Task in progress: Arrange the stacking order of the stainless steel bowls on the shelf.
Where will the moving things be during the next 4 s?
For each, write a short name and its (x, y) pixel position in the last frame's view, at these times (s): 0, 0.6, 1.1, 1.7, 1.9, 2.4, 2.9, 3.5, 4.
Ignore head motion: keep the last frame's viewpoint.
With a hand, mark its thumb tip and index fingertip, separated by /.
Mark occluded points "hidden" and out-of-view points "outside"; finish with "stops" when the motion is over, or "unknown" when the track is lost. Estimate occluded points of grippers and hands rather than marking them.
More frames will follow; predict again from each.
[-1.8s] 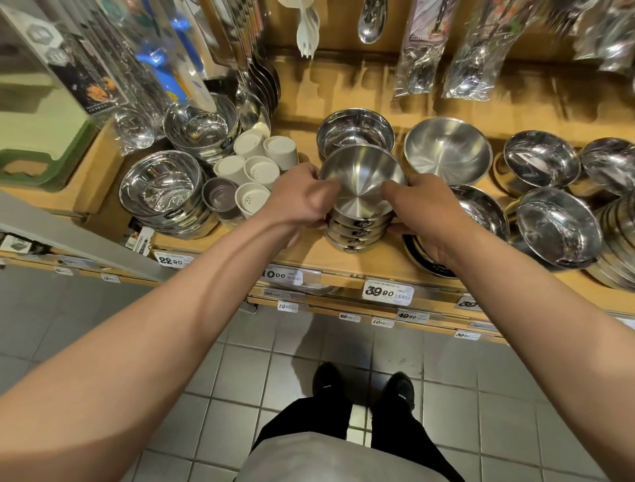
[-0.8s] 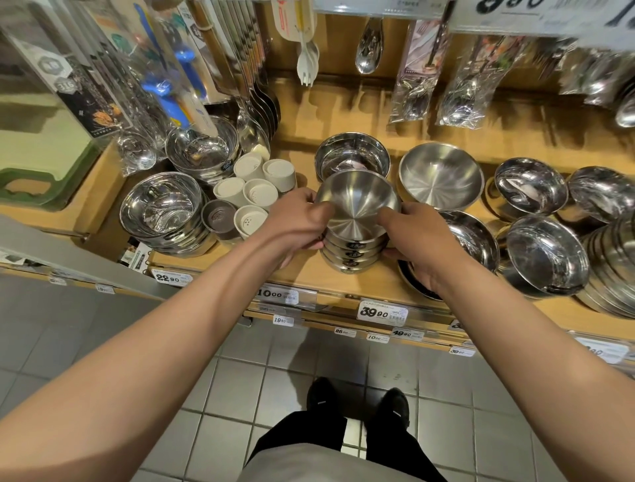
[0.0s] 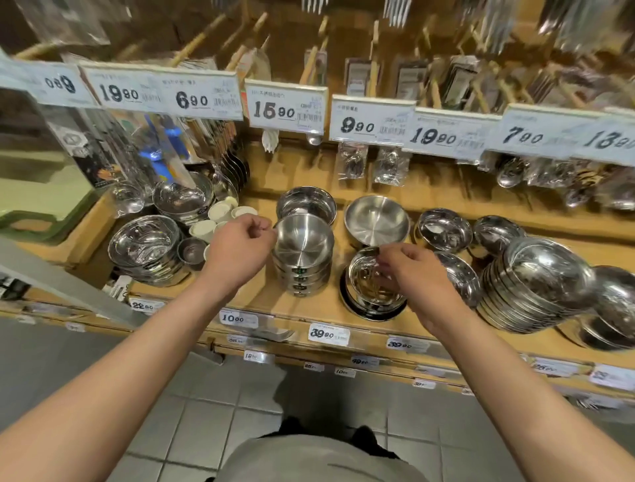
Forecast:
large polished steel bowl: (307, 203) (307, 203) (307, 203) (307, 203) (307, 203) (312, 206) (295, 186) (296, 179) (319, 188)
large brushed steel bowl: (376, 221) (376, 221) (376, 221) (376, 221) (376, 221) (376, 221) (378, 220) (373, 220) (403, 211)
left hand: (271, 229)/(274, 233) (354, 269)/(359, 271) (357, 253)/(364, 250) (278, 189)/(281, 192) (279, 190)/(275, 201) (282, 204)/(283, 212) (267, 176)/(278, 173) (261, 177)/(270, 161) (276, 196)/(287, 197)
right hand: (380, 248)/(377, 265) (508, 302)/(495, 295) (489, 297)/(483, 287) (422, 220)/(409, 216) (421, 217)/(410, 213) (431, 229)/(421, 222) (405, 218)/(404, 236) (394, 225)/(399, 233) (436, 216)/(439, 224)

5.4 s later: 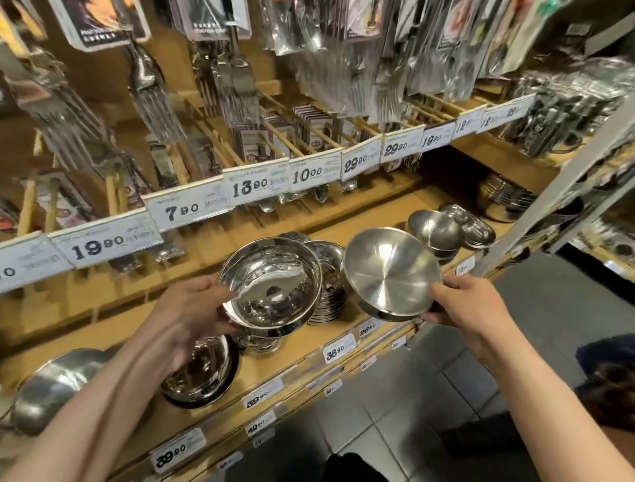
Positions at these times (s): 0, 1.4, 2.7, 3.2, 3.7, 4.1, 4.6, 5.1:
large polished steel bowl: (271, 285) (404, 226) (413, 241) (397, 238) (386, 239) stops
large brushed steel bowl: (391, 273) (428, 223) (422, 227) (427, 224) stops
left hand: (236, 296)/(241, 297) (373, 238)/(372, 234) (384, 255)/(389, 251) (370, 246)/(381, 248) (367, 255)/(355, 249) (371, 265)/(365, 257) (374, 261)/(355, 254) (374, 258)/(356, 250)
right hand: (429, 290)/(420, 288) (463, 215)/(461, 218) (463, 213)/(467, 219) (406, 228)/(400, 226) (398, 237)/(401, 235) (399, 238)/(405, 235) (403, 236)/(398, 234) (405, 238)/(408, 235)

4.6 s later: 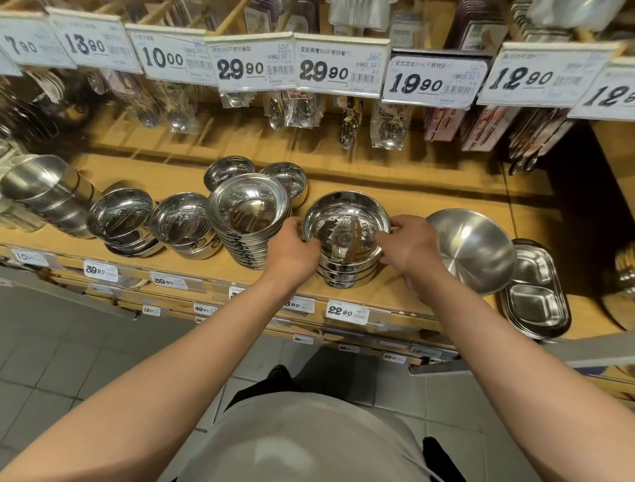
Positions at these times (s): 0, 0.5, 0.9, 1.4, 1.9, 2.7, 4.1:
left hand: (313, 237)/(305, 218) (315, 234)/(310, 215) (270, 231)/(276, 222) (144, 268)/(149, 262) (79, 284)/(82, 276) (60, 268)/(65, 261) (106, 217)/(101, 219)
right hand: (376, 233)/(370, 227) (376, 238)/(373, 233) (389, 223)/(398, 212) (310, 250)/(309, 235) (300, 271)/(294, 260) (195, 298)/(179, 296) (176, 248)/(182, 245)

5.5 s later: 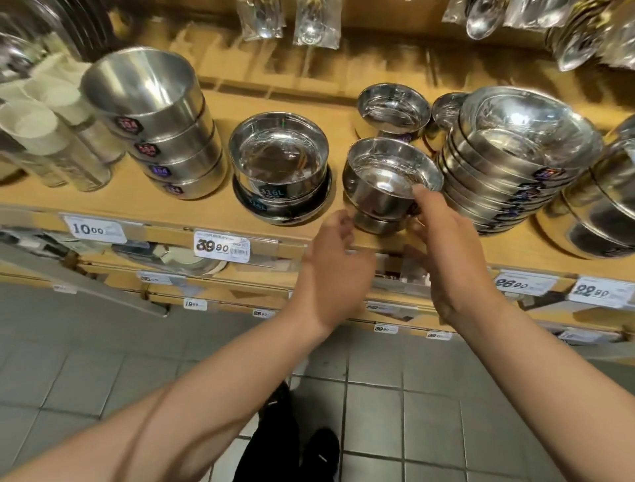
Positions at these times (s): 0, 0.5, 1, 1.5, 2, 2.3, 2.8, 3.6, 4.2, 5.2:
small polished steel bowl: (393, 176) (397, 167) (462, 267) (459, 281) (379, 204) (376, 192) (380, 182) stops
small brushed steel bowl: (375, 218) (375, 218) (387, 186) (379, 188) (251, 151) (230, 170) (236, 200) (70, 39) (85, 6) (117, 48)
left hand: (367, 250)/(358, 206) (341, 232)/(352, 215) (370, 200)/(347, 204) (344, 219)/(345, 219) (204, 166)/(227, 174) (186, 189)/(212, 188) (173, 211)/(203, 221) (30, 75)/(45, 83) (53, 23)/(84, 21) (83, 48)/(102, 60)
right hand: (410, 187)/(389, 198) (413, 201)/(416, 200) (484, 302)/(486, 288) (480, 316)/(484, 300) (374, 224)/(370, 232) (374, 213)/(368, 227) (374, 203)/(358, 212) (165, 63)/(202, 83) (126, 8)/(163, 29) (172, 69)/(172, 63)

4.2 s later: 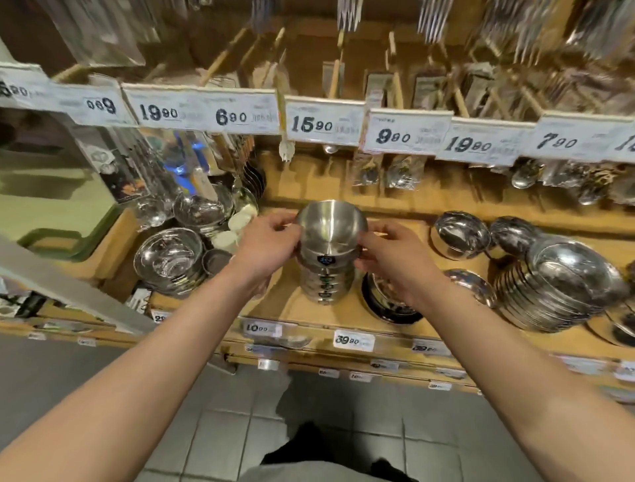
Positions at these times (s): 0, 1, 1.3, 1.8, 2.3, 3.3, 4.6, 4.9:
stack of small brushed steel bowls: (326, 278) (326, 278) (326, 278) (324, 279) (317, 272) (317, 265) stops
small brushed steel bowl: (330, 232) (328, 239) (329, 239) (327, 239) (318, 231) stops
small polished steel bowl with green sticker: (382, 290) (382, 290) (382, 290) (382, 290) (382, 290) (409, 280) (406, 282) (452, 255)
left hand: (298, 231)/(306, 223) (301, 235)/(308, 239) (304, 233)/(303, 230) (302, 231)/(317, 241) (286, 223)/(303, 232) (385, 276)/(377, 279) (386, 280)/(378, 284) (424, 254)/(415, 253)
right hand: (351, 231)/(357, 230) (354, 246)/(349, 238) (356, 242)/(352, 235) (358, 235)/(343, 234) (348, 227)/(334, 229) (424, 278)/(423, 283) (425, 287)/(425, 287) (474, 262)/(470, 255)

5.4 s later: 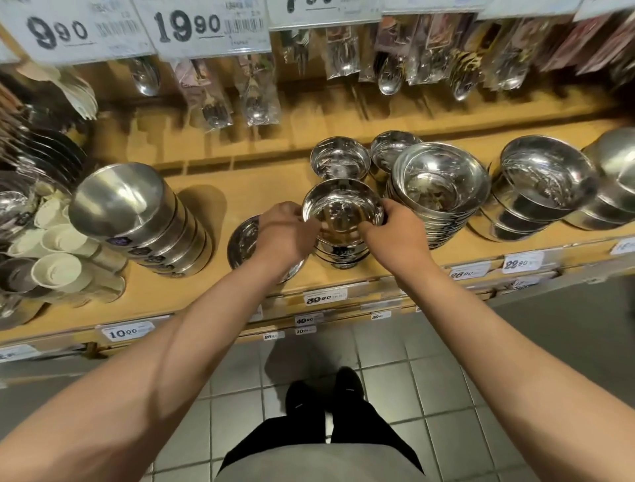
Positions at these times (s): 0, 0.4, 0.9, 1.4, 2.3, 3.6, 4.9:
small polished steel bowl with green sticker: (342, 213) (313, 214) stops
shallow wide-rimmed steel bowl: (248, 245) (248, 245) (248, 245) (248, 245) (203, 338) outside (607, 123)
left hand: (312, 217)/(311, 228) (287, 214)/(282, 214) (290, 219)/(284, 224) (262, 223)/(266, 232) (204, 327)/(197, 320) (466, 202)/(460, 213) (407, 175)/(398, 172)
right hand: (362, 222)/(364, 206) (335, 225)/(330, 212) (343, 214)/(334, 195) (346, 205)/(353, 199) (310, 302)/(304, 304) (574, 215)/(576, 182) (483, 179)/(477, 158)

